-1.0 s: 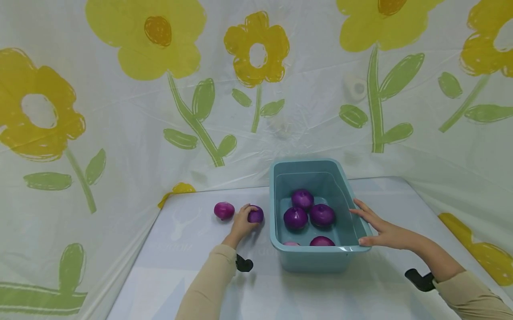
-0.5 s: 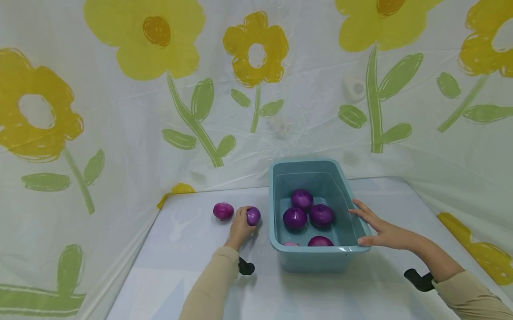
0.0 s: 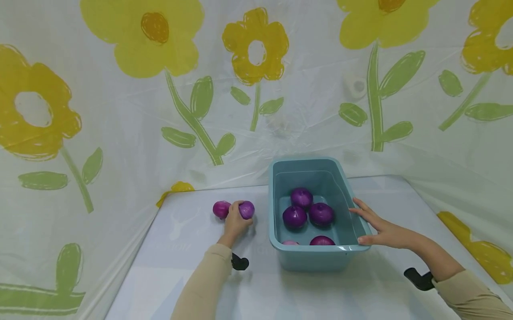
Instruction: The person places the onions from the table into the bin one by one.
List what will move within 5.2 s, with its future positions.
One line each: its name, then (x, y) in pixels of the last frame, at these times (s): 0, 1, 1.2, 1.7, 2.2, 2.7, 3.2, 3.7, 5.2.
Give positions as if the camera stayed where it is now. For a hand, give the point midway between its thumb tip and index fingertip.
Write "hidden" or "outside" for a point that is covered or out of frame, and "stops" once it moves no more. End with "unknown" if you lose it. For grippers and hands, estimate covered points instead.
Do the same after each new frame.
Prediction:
purple and white onion: (246, 210) (241, 172) (253, 170) (282, 179) (308, 234) stops
left hand: (246, 212) (241, 167) (249, 165) (276, 174) (284, 183) (259, 180) (224, 193) (226, 213) (217, 204)

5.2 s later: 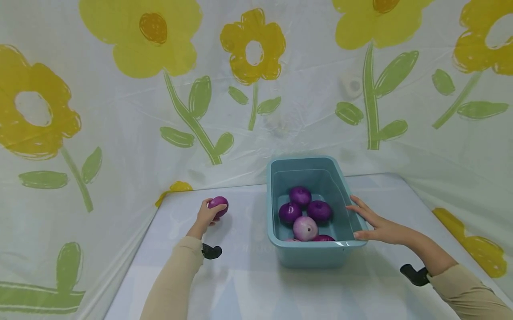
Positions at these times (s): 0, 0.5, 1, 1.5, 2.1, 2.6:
magenta onion: (218, 206) (222, 193) (232, 178) (251, 172) (279, 185) (290, 225)
left hand: (215, 203) (219, 189) (231, 173) (251, 167) (280, 182) (277, 184)

